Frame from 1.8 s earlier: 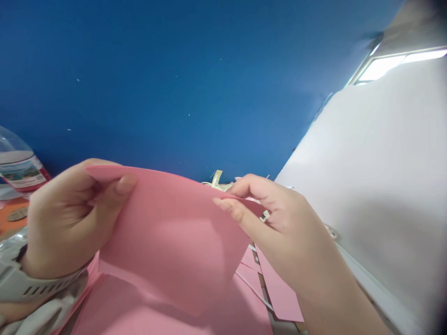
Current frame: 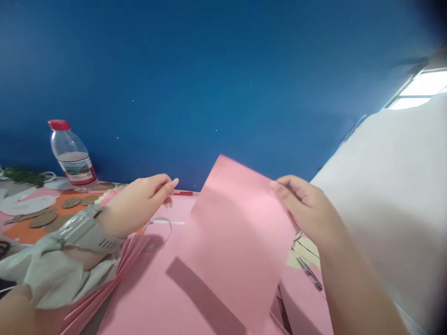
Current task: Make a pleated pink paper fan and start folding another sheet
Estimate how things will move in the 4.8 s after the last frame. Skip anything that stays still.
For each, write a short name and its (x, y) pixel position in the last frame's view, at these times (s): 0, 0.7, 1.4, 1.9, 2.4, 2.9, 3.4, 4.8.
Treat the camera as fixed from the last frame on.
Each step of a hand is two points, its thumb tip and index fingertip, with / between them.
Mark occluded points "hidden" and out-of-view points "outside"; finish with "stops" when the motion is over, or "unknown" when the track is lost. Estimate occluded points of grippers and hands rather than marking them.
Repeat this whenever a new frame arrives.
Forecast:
pink paper sheet: (234, 242) (270, 285) (216, 192) (222, 186) (218, 193) (218, 217) (207, 233) (239, 246)
left hand: (181, 182)/(174, 199) (208, 266)/(200, 256) unknown
right hand: (270, 183)/(271, 192) (259, 206)/(247, 194) (251, 195)/(240, 189) (247, 198)/(241, 188) (254, 189)/(247, 185) (259, 191)/(251, 189) (240, 198)/(237, 188) (291, 182)/(287, 191)

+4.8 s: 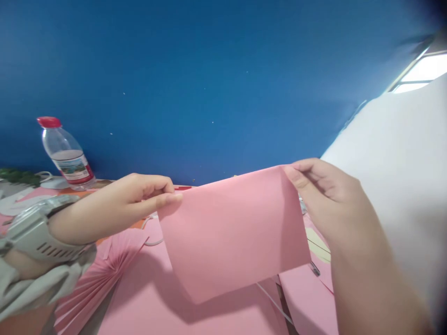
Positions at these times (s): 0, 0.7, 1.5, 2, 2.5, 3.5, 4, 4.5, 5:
pink paper sheet: (234, 233) (262, 254) (237, 235) (233, 239) (219, 224) (206, 189) (221, 253) (220, 275) (232, 271)
left hand: (178, 199)/(164, 213) (228, 224)/(215, 217) (206, 197)/(189, 214) (206, 195)/(192, 211) (192, 180)/(175, 195) (152, 150)/(146, 162) (183, 176)/(177, 157) (192, 220)/(192, 237) (171, 189)/(170, 199)
right hand: (286, 165)/(283, 176) (285, 177)/(274, 199) (272, 162)/(276, 184) (272, 163)/(274, 184) (251, 180)/(274, 195) (261, 178)/(271, 191) (238, 201)/(237, 217) (237, 228)/(230, 247) (248, 222)/(244, 238)

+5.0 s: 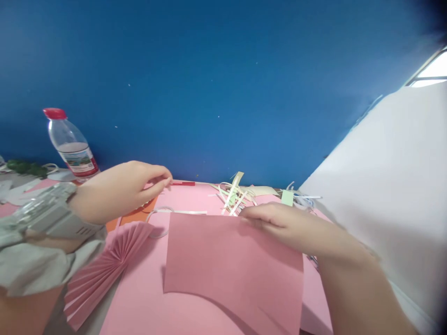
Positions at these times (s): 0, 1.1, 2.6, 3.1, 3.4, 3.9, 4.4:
pink paper sheet: (234, 265) (186, 243) (219, 208) (204, 200) (193, 206) (203, 269) (213, 284)
left hand: (176, 185)/(174, 194) (185, 208)/(172, 227) (231, 228)/(213, 164) unknown
right hand: (252, 219)/(246, 235) (250, 197)/(245, 211) (229, 199)/(250, 209) (255, 210)/(258, 212) (254, 201)/(250, 192) (229, 204)/(226, 215) (221, 230)/(223, 238)

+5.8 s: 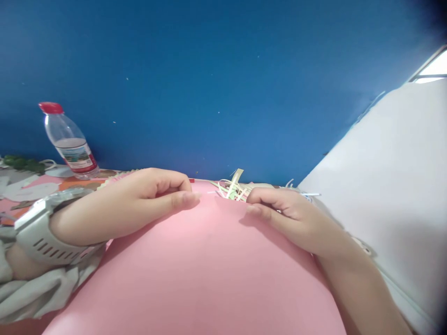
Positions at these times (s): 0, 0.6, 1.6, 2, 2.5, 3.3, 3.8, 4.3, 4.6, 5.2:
pink paper sheet: (206, 270) (209, 269) (203, 298) (201, 299) (202, 295) (201, 289) (203, 275) stops
left hand: (191, 202)/(172, 211) (181, 209)/(168, 212) (188, 314)/(189, 251) (186, 312)/(189, 251) (186, 311)/(189, 249) (186, 314)/(189, 247) (188, 297)/(194, 248) (194, 312)/(198, 251) (192, 315)/(197, 253) outside/(196, 255)
right hand: (246, 202)/(251, 219) (264, 212)/(286, 223) (228, 226)/(234, 237) (228, 230)/(237, 241) (252, 225)/(255, 237) (259, 255)/(272, 276) (261, 254)/(269, 272) (264, 261)/(284, 276) (266, 261)/(287, 277) (262, 261)/(280, 278)

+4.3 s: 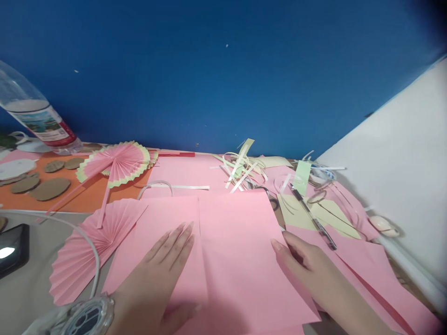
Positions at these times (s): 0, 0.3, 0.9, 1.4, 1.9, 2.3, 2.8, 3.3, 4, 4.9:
pink paper sheet: (204, 259) (205, 261) (205, 258) (205, 256) (208, 256) (208, 256) (210, 253) (214, 249) (220, 266) (225, 308)
left hand: (196, 294)/(198, 237) (194, 295)/(197, 239) (194, 313)/(196, 240) (195, 314)/(196, 239) (196, 313)/(196, 240) (197, 315)/(196, 240) (198, 308)/(193, 236) (198, 313)/(191, 231) (185, 268)/(194, 232) (191, 298)/(194, 277)
right hand: (273, 242)/(296, 258) (276, 241)/(299, 259) (271, 241)/(289, 258) (275, 245)/(294, 261) (276, 247)/(297, 263) (275, 247)/(298, 264) (277, 245)/(296, 262) (276, 239)/(295, 256) (261, 253)/(272, 273) (275, 249)/(273, 268)

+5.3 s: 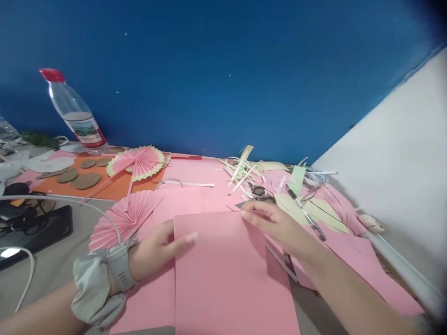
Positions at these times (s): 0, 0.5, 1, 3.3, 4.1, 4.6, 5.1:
pink paper sheet: (222, 274) (219, 270) (211, 264) (205, 256) (207, 256) (206, 252) (198, 244)
left hand: (198, 236)/(194, 243) (194, 220)/(186, 237) (188, 213)/(180, 231) (191, 219)/(183, 237) unknown
right hand: (239, 213)/(243, 223) (226, 211)/(229, 216) (233, 206)/(242, 215) (219, 228)/(230, 235) (226, 219)/(233, 228) (233, 210)/(238, 222) (237, 207)/(234, 222)

